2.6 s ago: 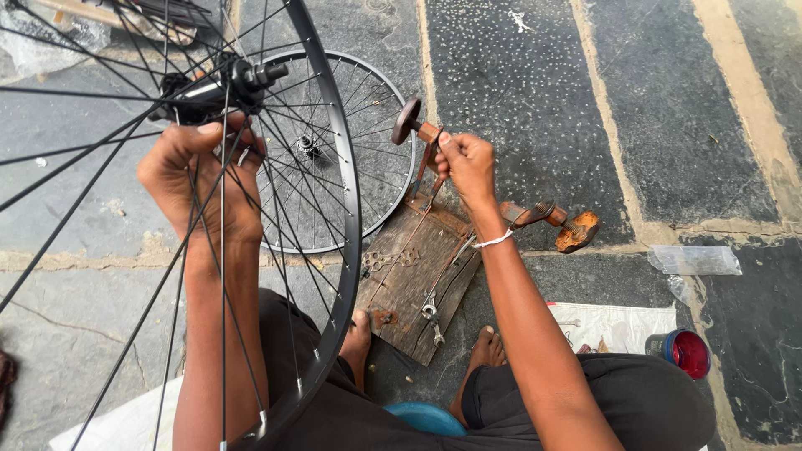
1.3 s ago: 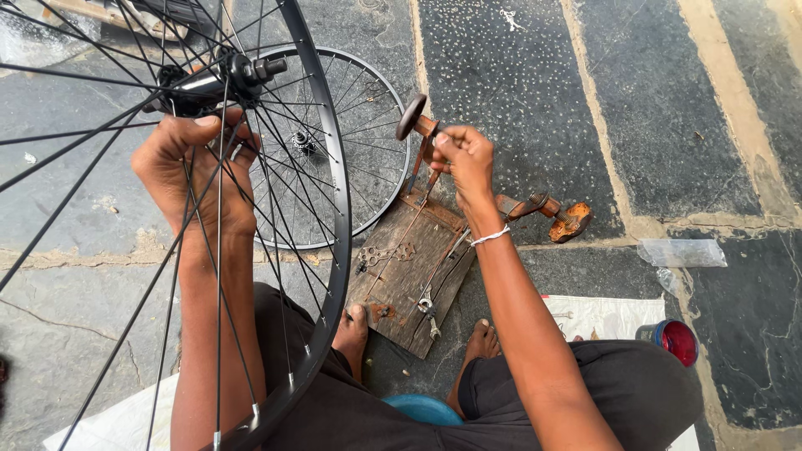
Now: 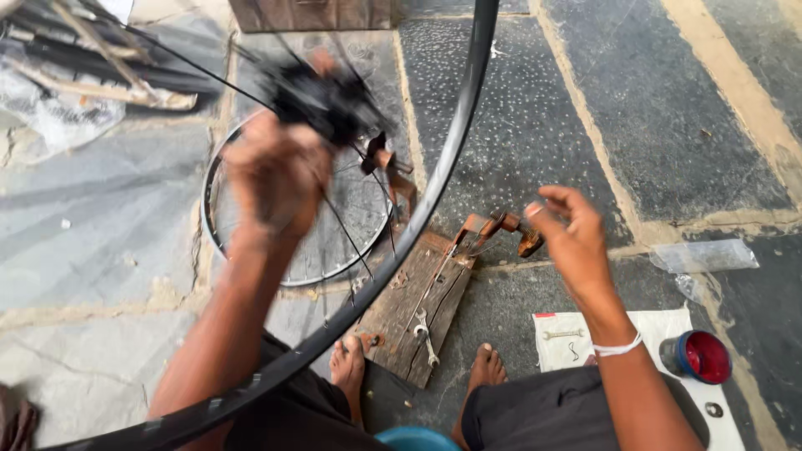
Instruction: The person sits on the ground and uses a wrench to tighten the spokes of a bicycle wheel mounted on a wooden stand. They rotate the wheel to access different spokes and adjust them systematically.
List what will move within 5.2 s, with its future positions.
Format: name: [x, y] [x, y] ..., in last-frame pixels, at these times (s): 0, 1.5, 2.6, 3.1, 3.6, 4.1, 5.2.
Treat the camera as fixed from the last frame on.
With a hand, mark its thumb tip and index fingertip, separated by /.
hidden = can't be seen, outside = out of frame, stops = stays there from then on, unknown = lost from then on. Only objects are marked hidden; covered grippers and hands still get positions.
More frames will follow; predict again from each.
black bicycle wheel: [313, 103] [418, 188] [407, 181] [402, 186] [400, 188] [402, 190] [408, 170]
rusty orange clamp knob: [531, 241] [531, 241] [513, 221] [515, 223] [510, 224] [513, 229] [507, 211]
dark brown clamp knob: [373, 153] [373, 153] [373, 153] [373, 153] [373, 153] [373, 153] [352, 134]
left hand: [248, 142]/[269, 112] [415, 189]/[421, 195] [406, 190]/[404, 192] [405, 193]/[406, 188] [397, 189]/[402, 188] [401, 191]/[396, 194] [350, 129]/[351, 144]
right hand: [532, 209]/[543, 187] [531, 264]/[521, 250] [522, 248]/[509, 238] [525, 249]/[514, 240] [513, 245]/[501, 242] [522, 249]/[506, 238] [522, 223]/[520, 219]

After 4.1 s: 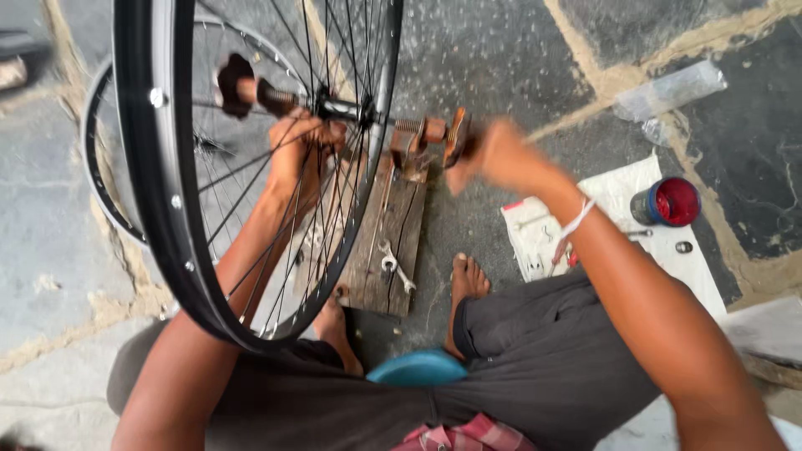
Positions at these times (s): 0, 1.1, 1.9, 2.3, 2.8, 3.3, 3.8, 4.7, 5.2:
black bicycle wheel: [320, 110] [319, 82] stops
rusty orange clamp knob: [456, 137] [462, 99] [449, 98] [453, 91] [444, 112] [442, 118] [430, 117] [438, 133] [457, 122]
dark brown clamp knob: [234, 85] [216, 48] [222, 37] hidden hidden hidden hidden hidden hidden
left hand: [323, 110]/[317, 115] [217, 42]/[229, 63] [245, 26]/[251, 36] [247, 7]/[253, 32] outside/[242, 5] outside/[238, 7] outside [278, 43]/[264, 48] [266, 21]/[273, 31]
right hand: [478, 148]/[458, 139] [474, 115]/[471, 111] [457, 41]/[441, 72] [462, 47]/[447, 79] [442, 69]/[446, 95] [420, 103]/[444, 102] [416, 100]/[435, 92] [426, 85]/[448, 100] [447, 78]/[456, 102]

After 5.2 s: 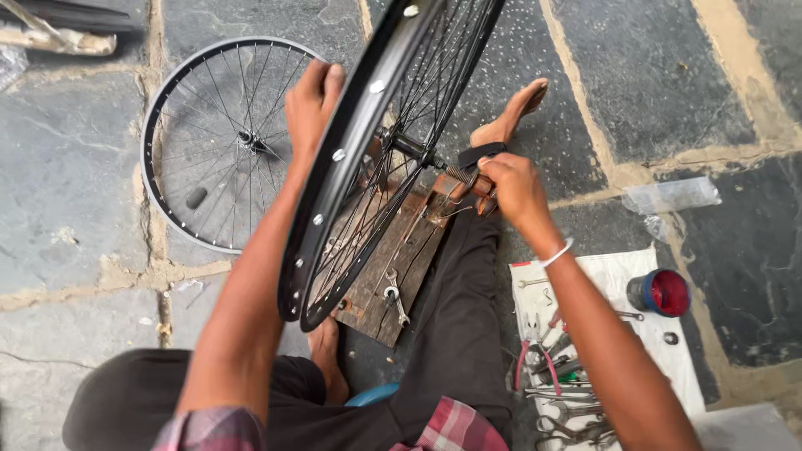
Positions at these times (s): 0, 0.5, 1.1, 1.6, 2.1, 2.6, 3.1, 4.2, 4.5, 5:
rusty orange clamp knob: [489, 194] [484, 193] [489, 199] [493, 191] [487, 191] [484, 201] [494, 196] [488, 175] [489, 183] [497, 185]
left hand: [341, 76]/[342, 83] [338, 69]/[330, 85] [348, 75]/[334, 84] [346, 71]/[340, 81] [343, 78]/[334, 81] [348, 99]/[341, 104] [357, 61]/[349, 79] [345, 57]/[328, 65] [338, 69]/[340, 78] [337, 75]/[337, 73]
right hand: [487, 156]/[491, 177] [486, 155]/[479, 161] [493, 166]/[489, 180] [493, 161]/[490, 181] [493, 161]/[493, 179] [466, 193]/[486, 186] [487, 168]/[495, 174] [471, 160]/[491, 155] [483, 147]/[486, 161] [277, 344]/[289, 321]

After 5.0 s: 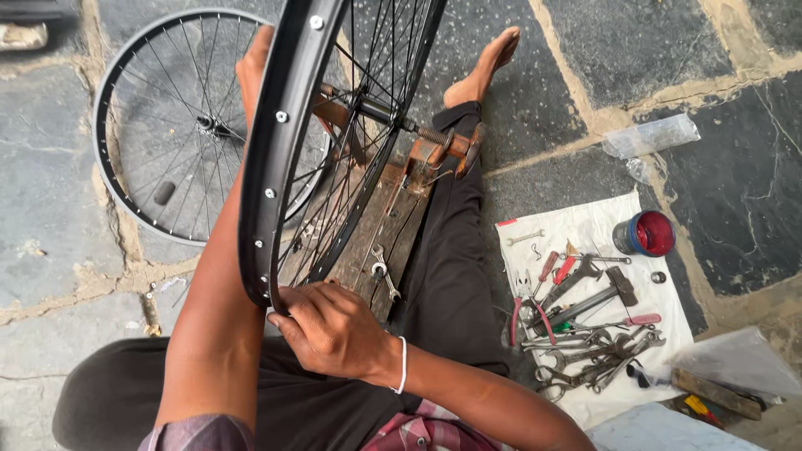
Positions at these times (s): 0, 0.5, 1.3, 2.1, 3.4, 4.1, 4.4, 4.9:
black bicycle wheel: [357, 109] [359, 115] [349, 98] [349, 98] [349, 98] [349, 98] [349, 98] [348, 136]
silver open-ended wrench: [386, 273] [386, 273] [389, 269] [387, 256] [394, 259] [392, 247] [391, 230] [427, 99]
flat multi-hole spanner: [309, 231] [309, 231] hidden hidden [344, 82] [330, 111] [351, 104] [348, 122]
left hand: [300, 47]/[300, 45] [294, 34]/[294, 55] [281, 205]/[292, 220] [224, 170]/[236, 175] [353, 96]/[339, 117] [343, 134]/[341, 132] [345, 123]/[345, 125] [347, 138]/[340, 141]
right hand: [272, 320]/[281, 297] [285, 318]/[294, 301] [397, 287]/[411, 270] [386, 279]/[389, 268] [401, 265]/[403, 281] [402, 263]/[396, 267] [403, 252]/[402, 260] [405, 68]/[383, 10]

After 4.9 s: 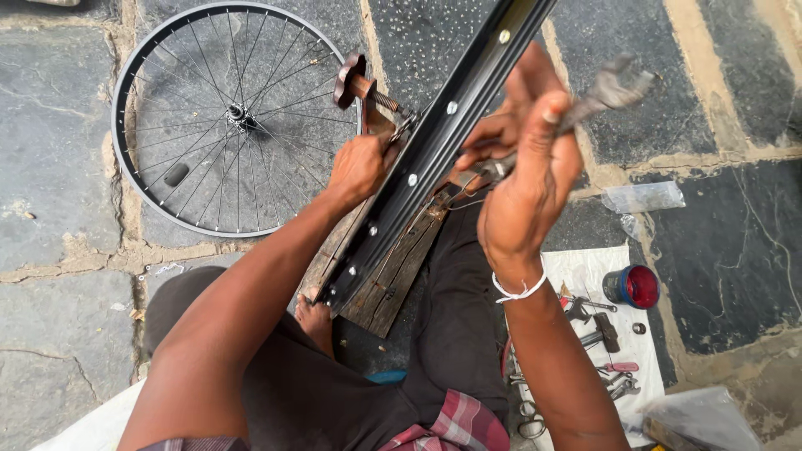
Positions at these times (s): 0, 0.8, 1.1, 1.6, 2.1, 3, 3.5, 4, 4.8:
black bicycle wheel: [432, 144] [407, 119] [407, 119] [407, 119] [422, 117] [412, 119] [414, 116] [409, 113] [465, 123]
silver open-ended wrench: [558, 125] [412, 269] [406, 241] [413, 252] stops
flat multi-hole spanner: [401, 130] hidden hidden [401, 217] stops
left hand: [397, 145]/[387, 147] [290, 206]/[284, 205] [317, 194]/[327, 206] [318, 151]/[320, 171] [240, 108]/[258, 117] [321, 269]/[305, 237] [349, 268]/[336, 251] [349, 268]/[335, 252] [399, 181]/[372, 153]
right hand: [555, 98]/[519, 45] [413, 276]/[405, 286] [404, 261]/[412, 254] [357, 289]/[355, 264] [364, 288]/[365, 283] [378, 211]/[400, 233] [377, 211]/[402, 235] [376, 212]/[402, 236] [374, 206]/[396, 229]

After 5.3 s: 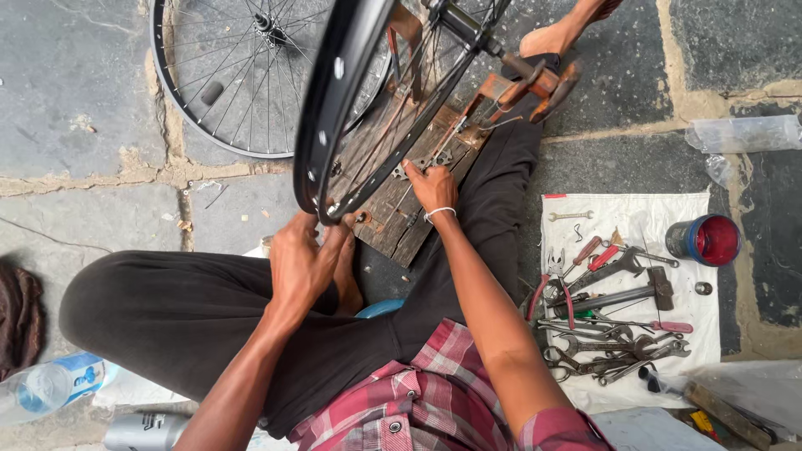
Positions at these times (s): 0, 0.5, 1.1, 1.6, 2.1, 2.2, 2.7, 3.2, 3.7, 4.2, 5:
black bicycle wheel: [420, 44] [431, 43] [455, 28] [481, 13] [465, 20] [472, 22] [462, 25] [471, 30] [486, 13] [480, 19] [480, 37]
round metal spoke key: hidden hidden [377, 148] [399, 112] hidden hidden hidden hidden hidden hidden hidden
left hand: [347, 220]/[332, 211] [305, 212]/[277, 181] [354, 201]/[340, 150] [377, 180]/[334, 94] [391, 179]/[361, 120] [396, 185]/[366, 126] [397, 193]/[368, 133] [394, 186]/[365, 104] [414, 191]/[378, 141] [406, 187]/[373, 114] [408, 190]/[374, 132]
right hand: [404, 161]/[430, 188] [402, 188]/[431, 208] [366, 175]/[385, 134] [390, 130]/[390, 90] [374, 145]/[355, 62] [384, 174]/[352, 106] [397, 183]/[372, 124] [361, 172]/[405, 124] [429, 160]/[381, 136] [383, 122]/[410, 80] [404, 167]/[361, 108]

